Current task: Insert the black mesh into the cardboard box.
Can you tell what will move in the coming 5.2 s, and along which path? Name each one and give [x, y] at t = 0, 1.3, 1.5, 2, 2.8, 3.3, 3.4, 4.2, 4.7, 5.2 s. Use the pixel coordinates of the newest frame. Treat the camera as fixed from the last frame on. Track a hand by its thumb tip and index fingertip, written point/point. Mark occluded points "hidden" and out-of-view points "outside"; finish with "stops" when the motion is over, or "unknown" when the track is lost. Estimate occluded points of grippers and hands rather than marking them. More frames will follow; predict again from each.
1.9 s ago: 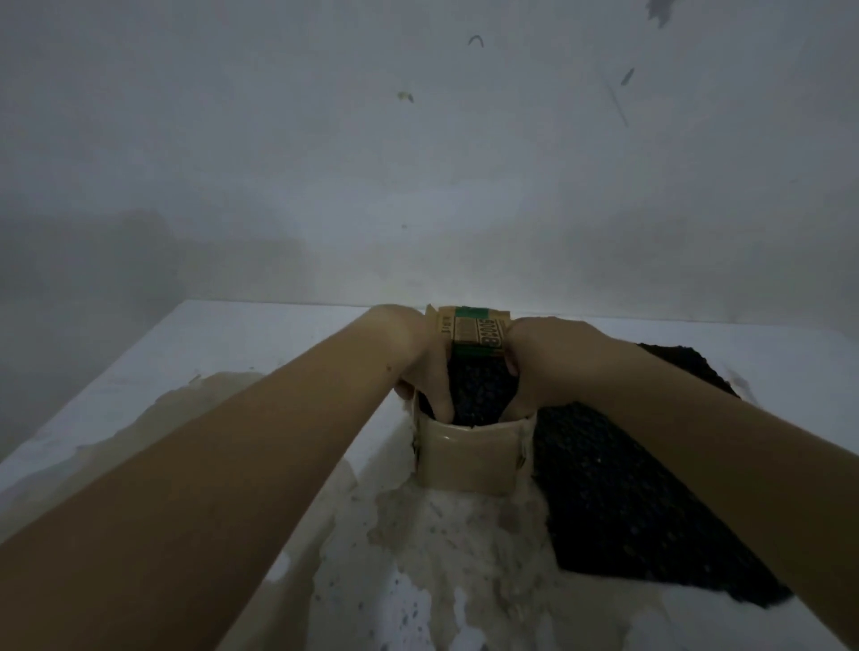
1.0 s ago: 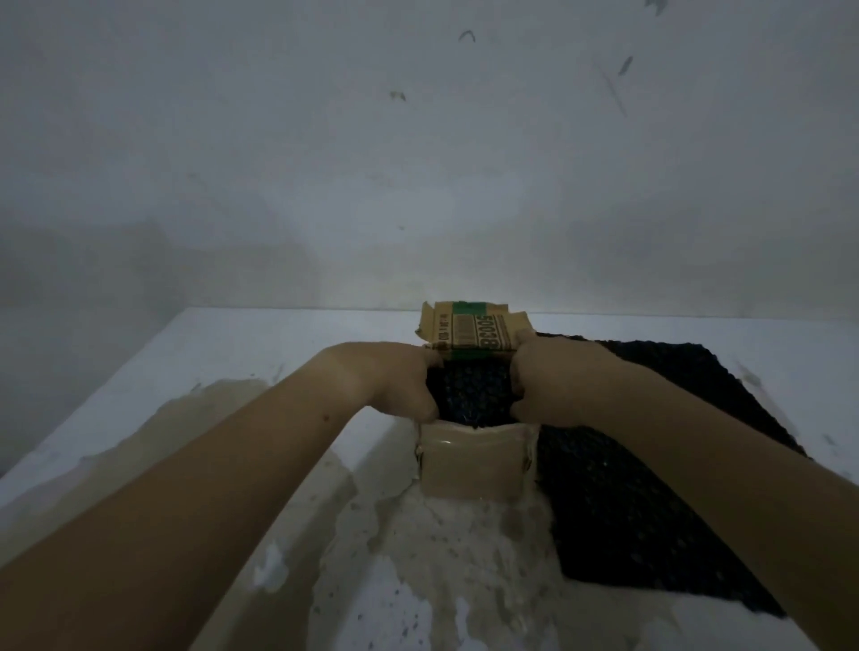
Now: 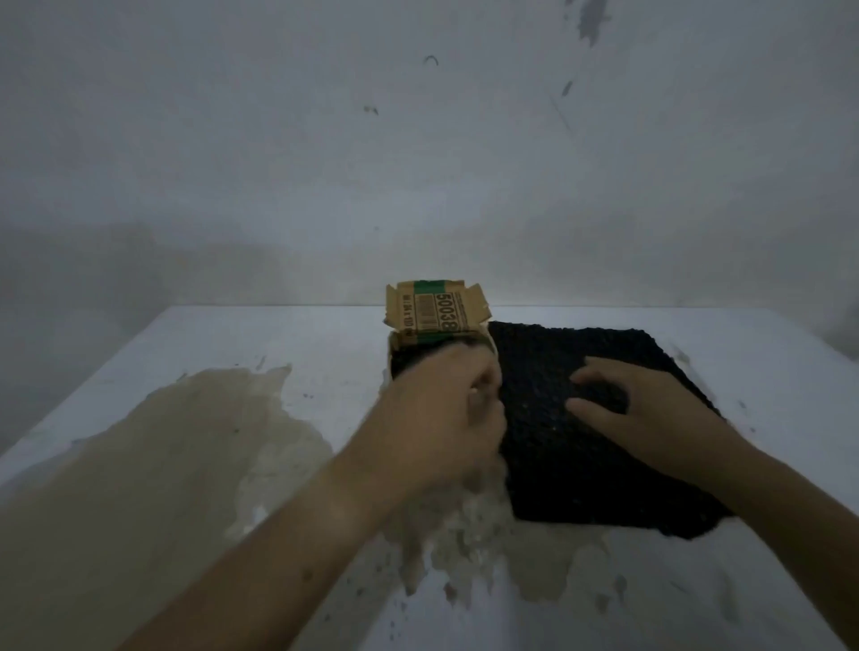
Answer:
black mesh sheet: [591, 430] [580, 407] [510, 394] [446, 389] [436, 378] [443, 370] [441, 367] [440, 372] [434, 370] [442, 378]
left hand: [501, 399]/[502, 389] [552, 344]/[555, 336] [459, 314]/[466, 281] [331, 379]/[272, 330] [421, 366]/[415, 351] [431, 368]/[417, 361] [426, 366]/[418, 355] [434, 364]/[421, 364] [428, 371]/[419, 321] [436, 367]/[410, 365]
right hand: [567, 406]/[565, 381] [687, 455]/[663, 439] [599, 369]/[577, 375] [521, 359]/[547, 321] [455, 377]/[472, 381] [458, 447]/[475, 406] [450, 431]/[467, 377] [425, 368]/[441, 315] [418, 364]/[441, 350] [470, 361]/[462, 331]

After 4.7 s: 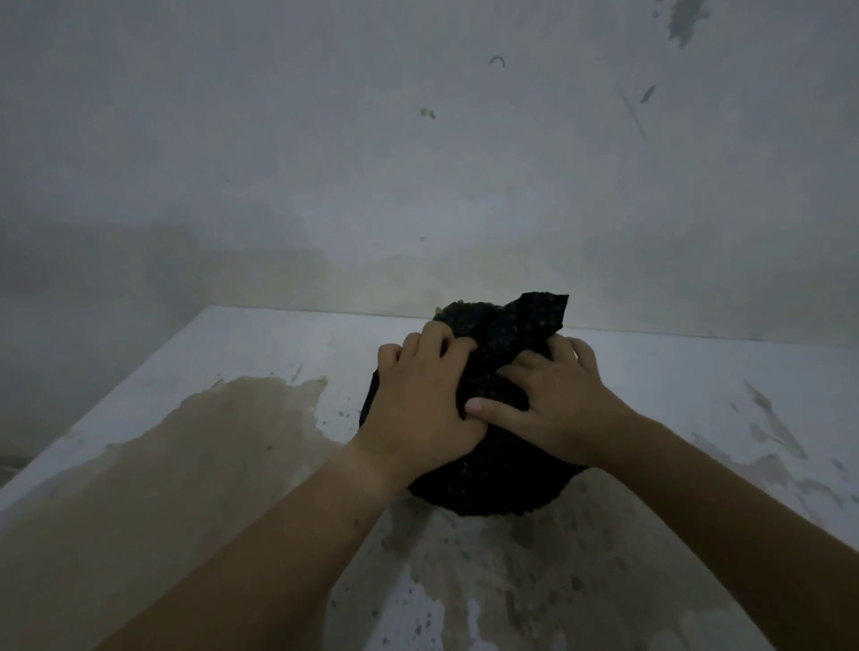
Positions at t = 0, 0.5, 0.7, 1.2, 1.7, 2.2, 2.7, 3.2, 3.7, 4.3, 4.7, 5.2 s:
black mesh sheet: [486, 405] [493, 414] [494, 417] [498, 421] [501, 422] [499, 427] [499, 426] [503, 429] [496, 428] [504, 437] stops
left hand: [479, 406]/[470, 347] [489, 403]/[456, 394] [489, 404]/[455, 401] [499, 406]/[458, 405] [485, 408]/[469, 340] [497, 413]/[466, 402] [492, 413]/[476, 357] [498, 420]/[479, 378] [499, 417]/[484, 381] [500, 426]/[486, 375] [500, 425]/[482, 376] [498, 418]/[483, 377]
right hand: [473, 401]/[491, 379] [527, 398]/[515, 360] [512, 405]/[510, 370] [518, 406]/[512, 338] [515, 415]/[498, 371] [518, 409]/[496, 345] [514, 418]/[485, 365] [543, 390]/[537, 358] [509, 408]/[531, 396] [574, 480]/[544, 437] [556, 487]/[531, 437] [568, 473]/[526, 446]

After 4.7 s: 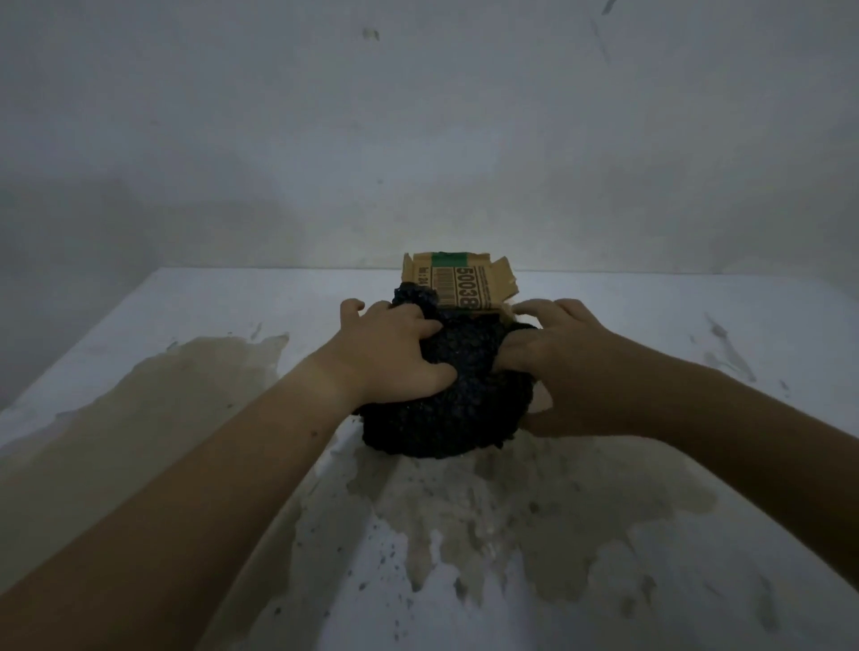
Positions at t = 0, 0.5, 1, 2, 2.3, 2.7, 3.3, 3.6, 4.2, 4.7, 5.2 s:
small cardboard box: [459, 287] [459, 287] [459, 287] [461, 356] [461, 360] [460, 364] [453, 368] stops
black mesh sheet: [459, 380] [459, 376] [451, 364] [433, 360] [435, 351] [437, 351] [436, 349] [438, 352] [441, 339] [444, 333] [450, 332]
left hand: [457, 364]/[443, 320] [455, 358]/[444, 321] [435, 396]/[413, 340] [393, 349]/[406, 349] [406, 346]/[393, 342] [418, 361]/[395, 324] [422, 356]/[401, 334] [409, 374]/[401, 329] [430, 372]/[398, 338] [425, 369]/[393, 338] [399, 316]/[423, 321]
right hand: [513, 421]/[490, 376] [523, 406]/[484, 384] [529, 386]/[510, 352] [493, 415]/[475, 387] [487, 414]/[479, 407] [493, 417]/[472, 400] [494, 413]/[463, 382] [487, 427]/[470, 408] [492, 416]/[458, 397] [482, 415]/[453, 388] [481, 423]/[451, 383]

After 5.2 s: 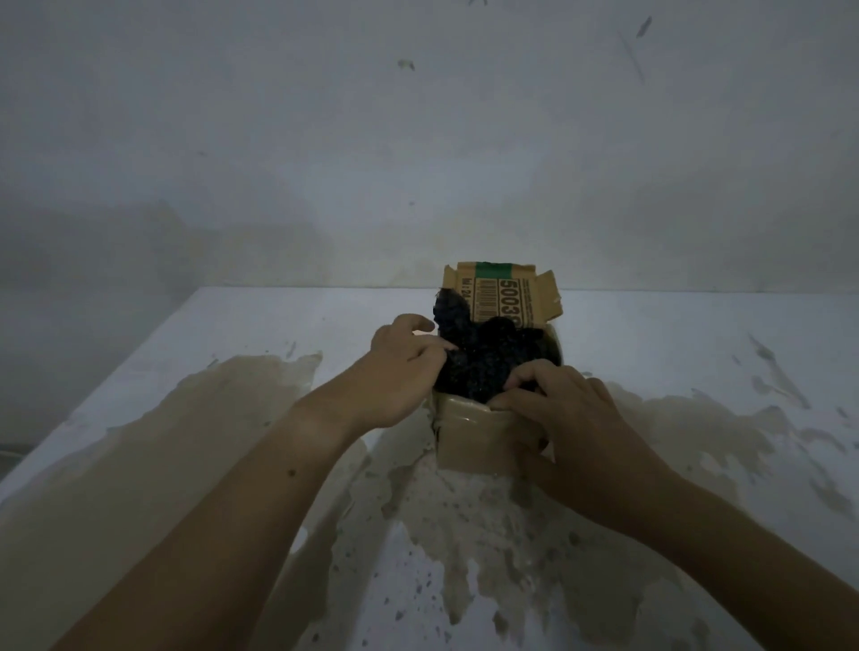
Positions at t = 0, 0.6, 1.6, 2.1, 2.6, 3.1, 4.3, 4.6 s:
black mesh sheet: [486, 356] [475, 362] [472, 367] [475, 372] [491, 365] [499, 365] stops
left hand: [436, 340]/[458, 344] [447, 371]/[434, 353] [449, 368]/[425, 318] [451, 370]/[454, 343] [453, 360]/[465, 323] [457, 362]/[482, 326] [495, 430]/[476, 344] [480, 428]/[478, 341]
right hand: [519, 449]/[488, 407] [507, 341]/[446, 302] [500, 347]/[448, 336] [483, 356]/[437, 339] [542, 361]/[479, 333] [530, 370]/[516, 347] [529, 438]/[537, 349] [510, 428]/[523, 350]

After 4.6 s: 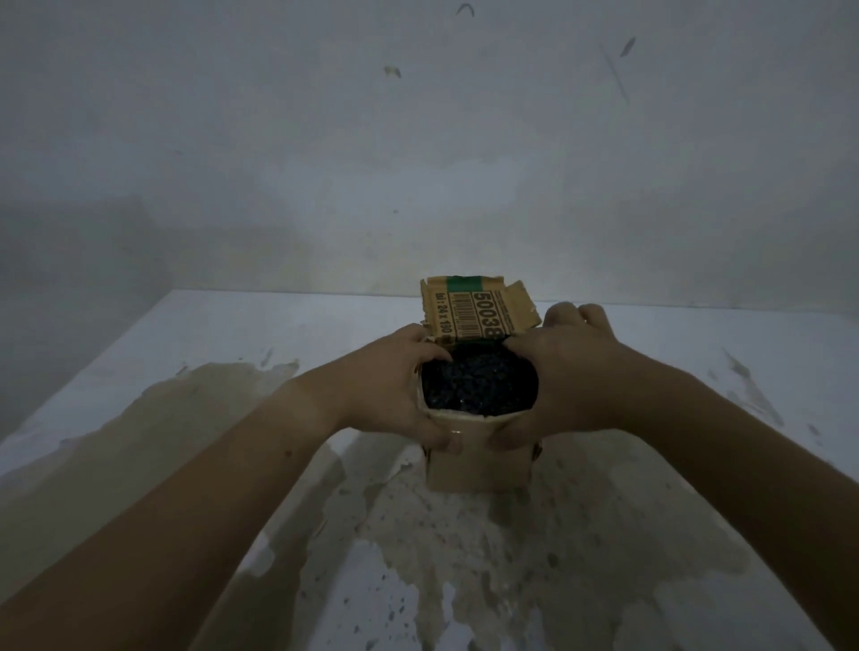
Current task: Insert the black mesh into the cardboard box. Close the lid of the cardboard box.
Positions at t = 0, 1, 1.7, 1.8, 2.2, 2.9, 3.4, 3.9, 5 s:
left hand: [458, 444]/[459, 353] [421, 334]/[428, 305] [420, 358]/[442, 341] [421, 360]/[442, 342] [443, 386]/[447, 346] [443, 383]/[461, 357] [444, 386]/[463, 357] [442, 387]/[459, 358] [477, 445]/[459, 356]
right hand: [489, 445]/[504, 364] [544, 323]/[529, 309] [543, 353]/[529, 349] [549, 366]/[532, 351] [554, 400]/[538, 384] [514, 400]/[512, 404] [501, 388]/[504, 397] [491, 438]/[492, 434] [481, 446]/[492, 380]

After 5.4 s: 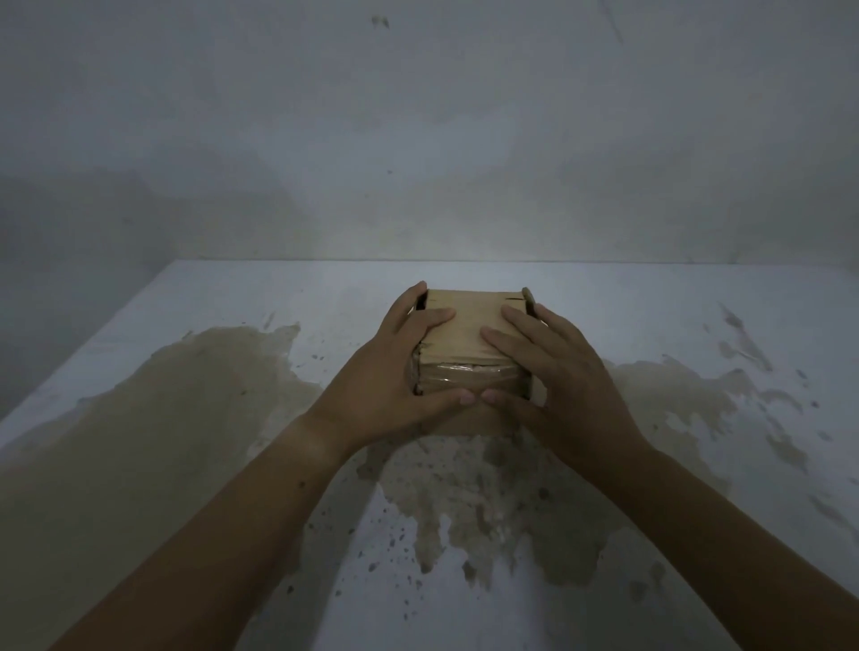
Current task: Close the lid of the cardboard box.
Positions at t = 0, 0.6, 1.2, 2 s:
small cardboard box: [472, 361] [473, 358] [476, 357] [474, 331]
left hand: [475, 397]/[454, 306] [448, 344]/[402, 280] [476, 352]/[429, 282] [467, 360]/[448, 303]
right hand: [485, 387]/[488, 327] [488, 391]/[542, 299] [484, 389]/[534, 302] [485, 362]/[528, 277]

